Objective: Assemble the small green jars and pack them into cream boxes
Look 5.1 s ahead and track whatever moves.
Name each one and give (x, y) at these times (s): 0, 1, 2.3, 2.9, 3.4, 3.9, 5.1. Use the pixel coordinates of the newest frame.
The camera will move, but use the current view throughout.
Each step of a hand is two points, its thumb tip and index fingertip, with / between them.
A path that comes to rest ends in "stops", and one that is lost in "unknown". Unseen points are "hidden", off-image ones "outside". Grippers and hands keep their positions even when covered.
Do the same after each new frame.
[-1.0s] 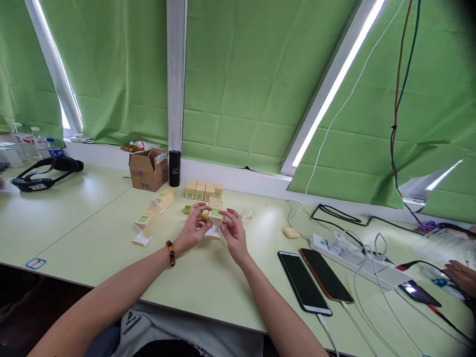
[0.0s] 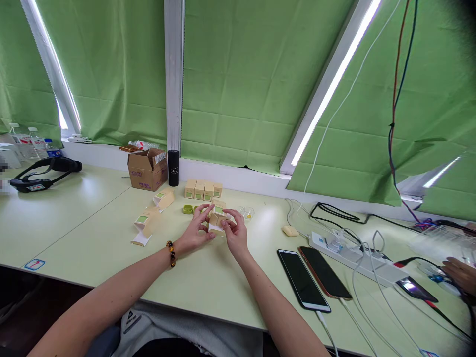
small cream box with green label: (217, 216) (215, 212) (211, 203) (198, 204) (204, 212) (211, 227) (211, 235)
small green jar: hidden (211, 231) (211, 231) (211, 231) (217, 227) (233, 213) (218, 224)
left hand: (217, 234)/(215, 207) (212, 221)/(210, 210) (206, 216)/(206, 203) (198, 208)/(193, 201) (199, 216)/(197, 206) (208, 226)/(206, 211) (204, 226)/(213, 212)
right hand: (223, 219)/(224, 211) (218, 225)/(220, 214) (211, 237)/(206, 224) (219, 230)/(215, 219) (217, 232)/(218, 218) (232, 217)/(238, 208) (219, 231)/(218, 220)

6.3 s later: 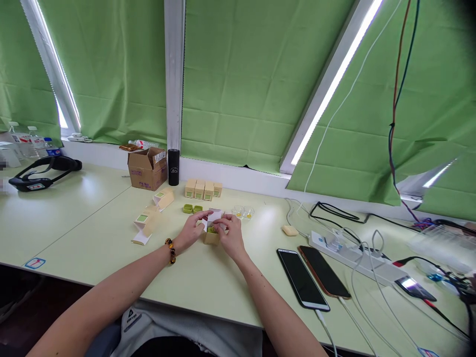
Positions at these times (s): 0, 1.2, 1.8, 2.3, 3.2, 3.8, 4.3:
left hand: (203, 226)/(213, 213) (211, 224)/(212, 217) (211, 225)/(212, 223) (208, 227)/(210, 228) (199, 225)/(208, 219) (198, 223)/(203, 225) (200, 229)/(202, 230)
right hand: (217, 225)/(213, 224) (217, 224)/(220, 219) (223, 226)/(219, 225) (219, 229)/(217, 230) (219, 237)/(218, 228) (226, 233)/(226, 231) (230, 225)/(228, 222)

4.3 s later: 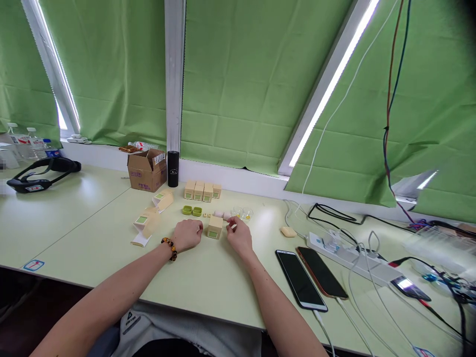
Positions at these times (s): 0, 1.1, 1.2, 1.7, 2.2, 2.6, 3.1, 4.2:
small cream box with green label: (215, 228) (221, 199) (219, 199) (219, 198) stops
small green jar: (196, 211) (196, 211) (196, 211) (196, 211) (196, 211) (196, 211) (196, 211) (209, 218)
left hand: (199, 230)/(201, 231) (201, 231)/(201, 232) (201, 231)/(201, 232) (201, 231)/(202, 232) (202, 232)/(202, 232) (202, 232)/(201, 232) (201, 231)/(201, 232) (203, 222)/(212, 215)
right hand: (229, 227)/(227, 223) (225, 201)/(224, 195) (226, 202)/(224, 196) (221, 206)/(219, 204) (220, 205)/(217, 201) (222, 203)/(219, 201) (212, 239)/(211, 237) (214, 237)/(211, 234)

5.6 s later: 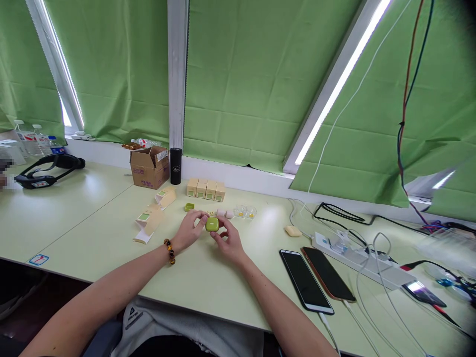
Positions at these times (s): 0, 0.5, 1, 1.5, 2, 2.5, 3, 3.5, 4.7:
small green jar: (212, 224) (210, 219) (200, 208) (198, 205) (209, 219) (210, 221) (213, 226) stops
tiny gold jar fitting: hidden hidden (208, 209) (213, 213) (224, 225) (219, 225) (216, 227) hidden hidden
left hand: (206, 216)/(210, 221) (210, 227)/(213, 213) (198, 208)/(204, 206) (198, 208)/(200, 200) (211, 226)/(209, 212) (211, 229)/(210, 214) (214, 233)/(214, 218) (216, 235)/(215, 220) (216, 237)/(218, 222)
right hand: (213, 232)/(213, 219) (219, 225)/(216, 220) (210, 214)/(208, 214) (216, 207)/(213, 210) (227, 218)/(226, 222) (219, 226)/(218, 223) (221, 228)/(217, 224) (221, 228)/(217, 226) (220, 229)/(215, 232)

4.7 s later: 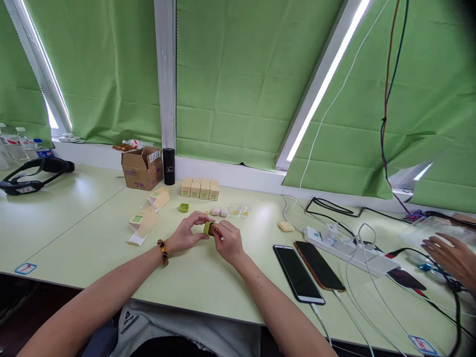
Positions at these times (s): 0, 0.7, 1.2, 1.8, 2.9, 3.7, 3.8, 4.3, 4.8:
left hand: (210, 237)/(212, 221) (207, 226)/(208, 212) (202, 220)/(204, 217) (204, 220)/(203, 224) (199, 215)/(200, 216) (206, 226)/(210, 214) stops
right hand: (214, 228)/(210, 231) (214, 229)/(214, 214) (213, 228)/(214, 216) (213, 229)/(213, 217) (215, 227)/(216, 214) (214, 229)/(209, 222) stops

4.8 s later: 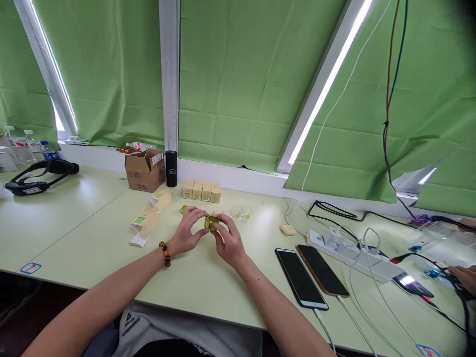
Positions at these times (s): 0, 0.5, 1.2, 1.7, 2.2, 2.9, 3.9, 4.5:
small green jar: (211, 223) (212, 223) (211, 223) (208, 226) (208, 227) (205, 217) (201, 212) (203, 215)
left hand: (208, 228)/(210, 217) (207, 229)/(210, 217) (207, 228)/(210, 216) (204, 221)/(202, 232) (201, 227)/(210, 213) (206, 222)/(207, 209) (202, 218)/(201, 205) (204, 221)/(204, 207)
right hand: (216, 231)/(209, 224) (216, 232)/(208, 227) (216, 231)/(211, 220) (213, 233)/(210, 218) (209, 233)/(211, 223) (232, 221)/(230, 212) (222, 219)/(216, 214) (219, 224)/(220, 212)

